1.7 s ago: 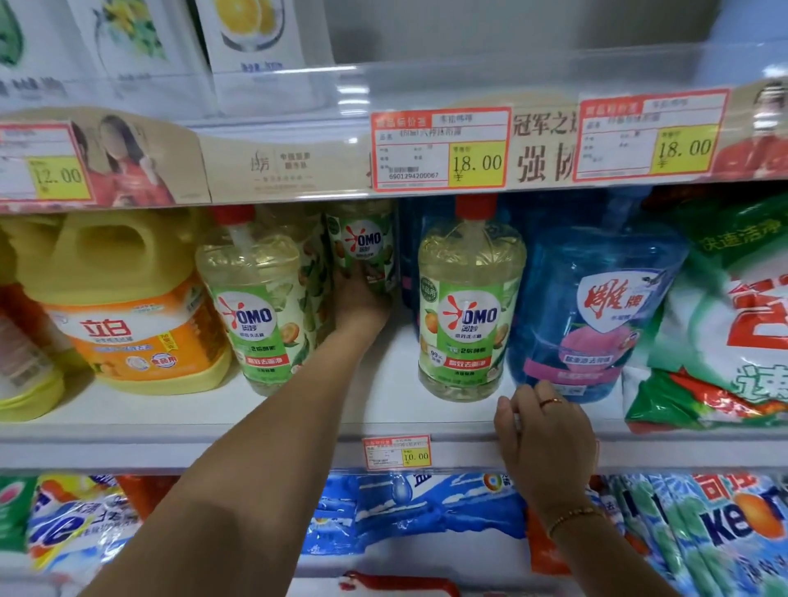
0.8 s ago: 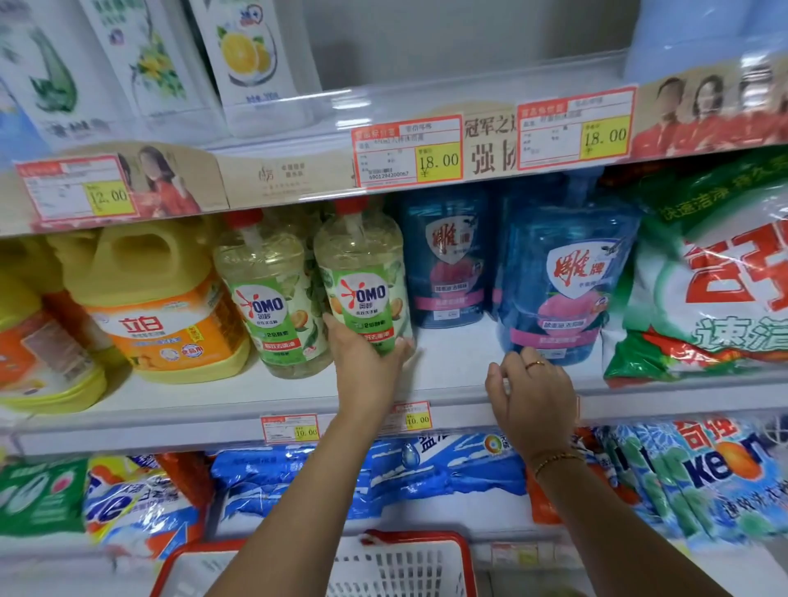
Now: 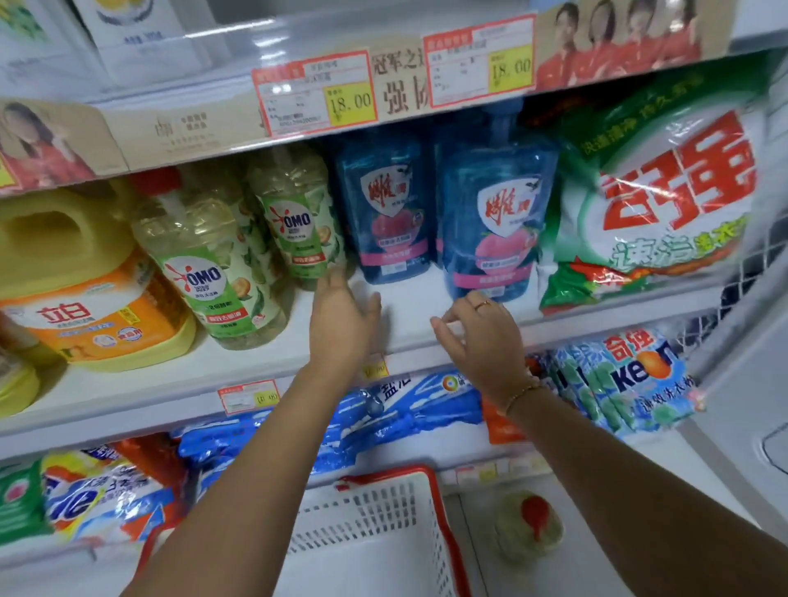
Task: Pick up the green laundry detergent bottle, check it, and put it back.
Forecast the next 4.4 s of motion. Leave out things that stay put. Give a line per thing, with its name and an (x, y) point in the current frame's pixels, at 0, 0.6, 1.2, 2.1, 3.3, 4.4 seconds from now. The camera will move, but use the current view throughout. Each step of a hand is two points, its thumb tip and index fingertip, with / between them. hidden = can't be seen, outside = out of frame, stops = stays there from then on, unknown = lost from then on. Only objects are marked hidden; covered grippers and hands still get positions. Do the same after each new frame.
green OMO detergent bottle with red pump: (209, 268) (209, 268) (209, 268) (209, 268) (212, 274) outside
green OMO detergent bottle with red pump: (527, 523) (525, 534) (526, 542) (341, 254) (292, 250) (292, 250)
left hand: (372, 293)/(340, 266) (464, 520)/(481, 519) outside/(468, 482) (368, 314)/(302, 243) (230, 277)/(196, 258) outside
right hand: (439, 314)/(452, 322) (526, 521)/(520, 482) (521, 498)/(513, 448) (415, 321)/(420, 308) (373, 322)/(393, 316) outside/(206, 376)

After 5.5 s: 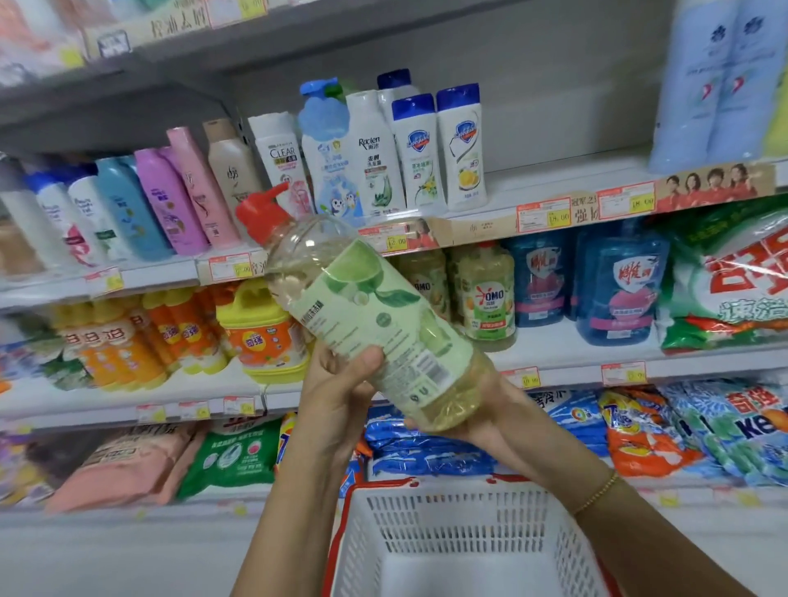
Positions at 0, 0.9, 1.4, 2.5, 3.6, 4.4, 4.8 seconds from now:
green OMO detergent bottle with red pump: (376, 322) (375, 360) (367, 390) (562, 326) (552, 292) stops
green OMO detergent bottle with red pump: (425, 278) (425, 278) (425, 278) (425, 278) (425, 278) (435, 292) (430, 303)
left hand: (384, 353)/(370, 307) (338, 321)/(368, 314) (344, 348)/(368, 354) (581, 372)/(549, 295) (565, 296)/(537, 290) (458, 298)/(416, 284) (453, 306)/(411, 296)
right hand: (447, 379)/(424, 342) (448, 380)/(377, 440) (452, 375)/(412, 417) (611, 360)/(611, 350) (594, 368)/(597, 354) (568, 374)/(573, 361) (568, 373)/(573, 362)

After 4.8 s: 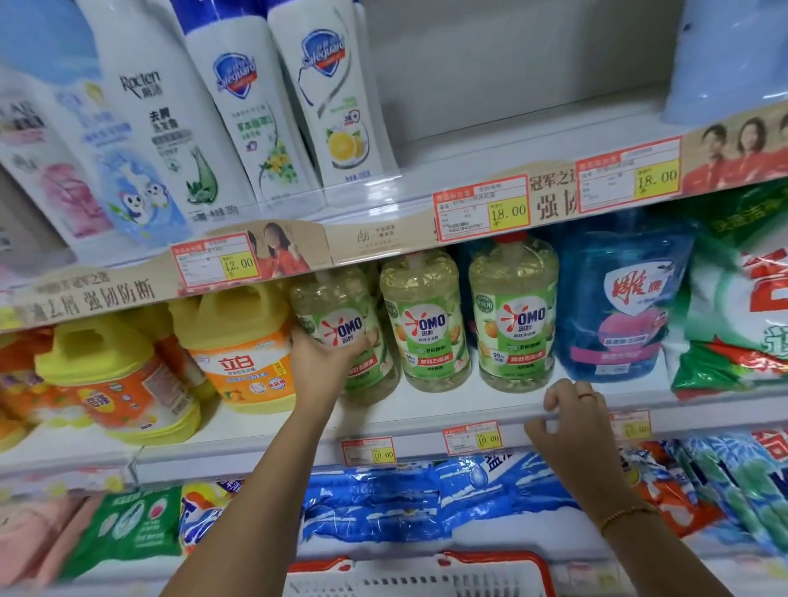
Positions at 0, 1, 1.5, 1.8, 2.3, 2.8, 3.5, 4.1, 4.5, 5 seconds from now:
green OMO detergent bottle with red pump: (343, 335) (176, 588) outside outside (100, 590) outside outside outside outside outside
left hand: (378, 336)/(324, 320) outside/(197, 518) unknown
right hand: (541, 426)/(548, 415) outside/(306, 589) outside outside outside outside outside outside outside outside

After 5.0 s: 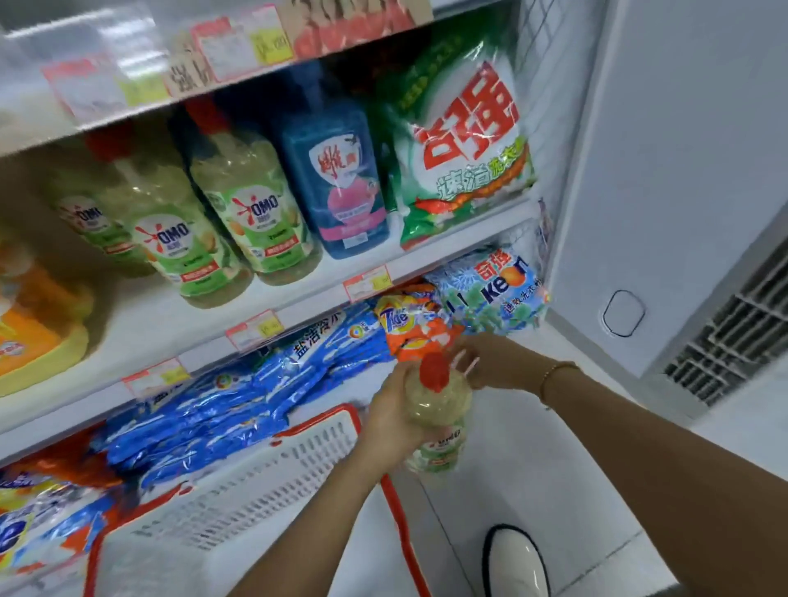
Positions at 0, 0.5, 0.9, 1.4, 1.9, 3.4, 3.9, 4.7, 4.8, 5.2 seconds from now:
green OMO detergent bottle with red pump: (437, 412) (455, 433) (442, 450) (423, 467) stops
green OMO detergent bottle with red pump: (92, 215) (92, 215) (92, 215) (92, 215) (90, 219) (38, 315) outside hidden hidden hidden
left hand: (456, 444)/(432, 378) (456, 447)/(448, 415) (437, 440)/(443, 447) (163, 326)/(164, 313) (134, 246)/(107, 243) (97, 320)/(92, 320) outside unknown
right hand: (476, 376)/(450, 370) (465, 413)/(457, 412) (450, 431)/(450, 434) (245, 282)/(261, 281) (227, 300)/(254, 310) (214, 299)/(249, 303) outside/(1, 384) outside outside outside

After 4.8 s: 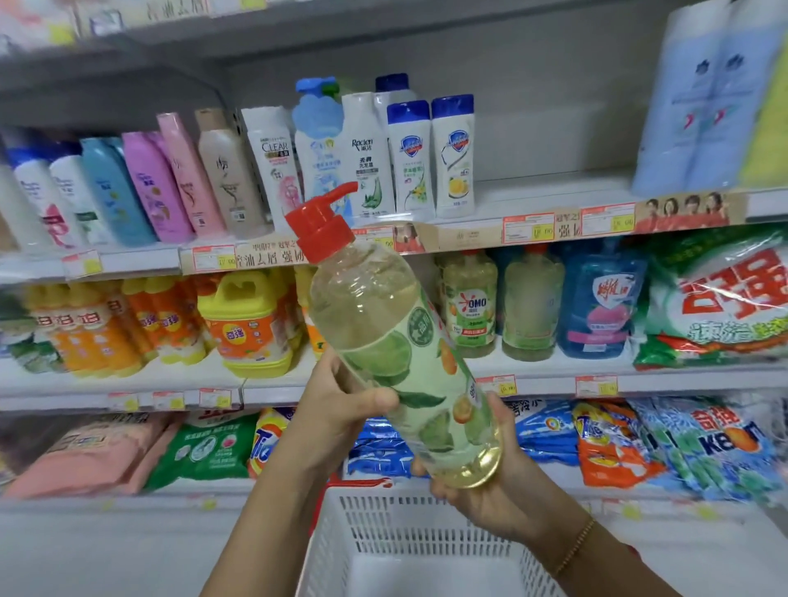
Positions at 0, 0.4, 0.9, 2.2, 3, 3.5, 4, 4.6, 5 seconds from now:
green OMO detergent bottle with red pump: (400, 351) (376, 337) (378, 342) (441, 376) (498, 376) (432, 312) (408, 311) (415, 301) (409, 280)
left hand: (406, 396)/(394, 326) (390, 349)/(360, 313) (355, 363)/(374, 311) (476, 397)/(442, 362) (519, 421)/(492, 333) (448, 341)/(424, 289) (418, 320)/(398, 299) (433, 310)/(409, 312) (422, 285)/(396, 288)
right hand: (478, 393)/(401, 423) (409, 439)/(453, 350) (468, 398)/(414, 364) (453, 484)/(466, 391) (491, 407)/(494, 369) (451, 336)/(450, 326) (434, 340)/(433, 322) (457, 369)/(467, 360) (455, 371)/(463, 357)

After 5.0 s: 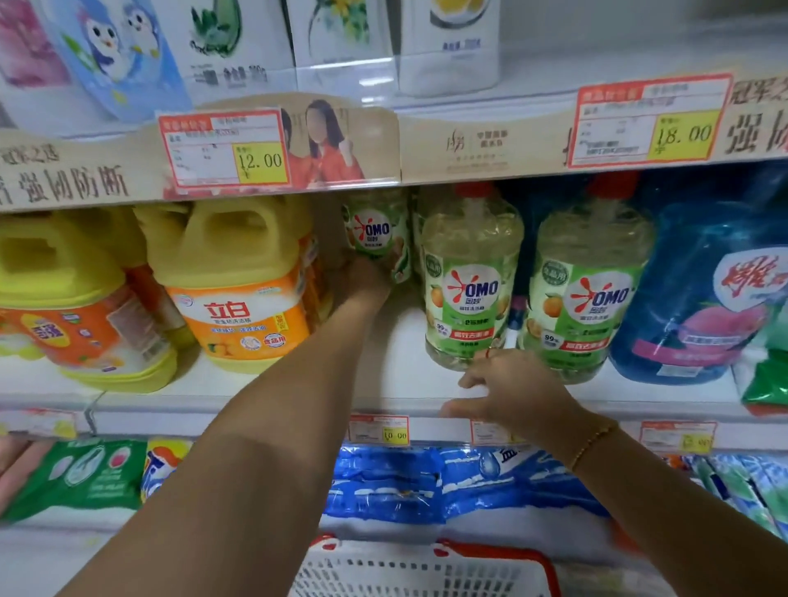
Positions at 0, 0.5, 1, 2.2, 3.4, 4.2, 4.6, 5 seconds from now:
green OMO detergent bottle with red pump: outside outside outside outside (368, 293) (380, 257) (379, 265) (379, 265)
left hand: (394, 244)/(355, 246) (388, 272)/(393, 285) outside outside (411, 333)/(343, 269) (401, 285)/(346, 266) (277, 319)/(256, 301) (233, 332)/(214, 298)
right hand: (435, 404)/(452, 369) (450, 394)/(464, 376) outside outside (489, 391)/(502, 385) (477, 391)/(493, 368) (453, 425)/(468, 389) (424, 441)/(433, 405)

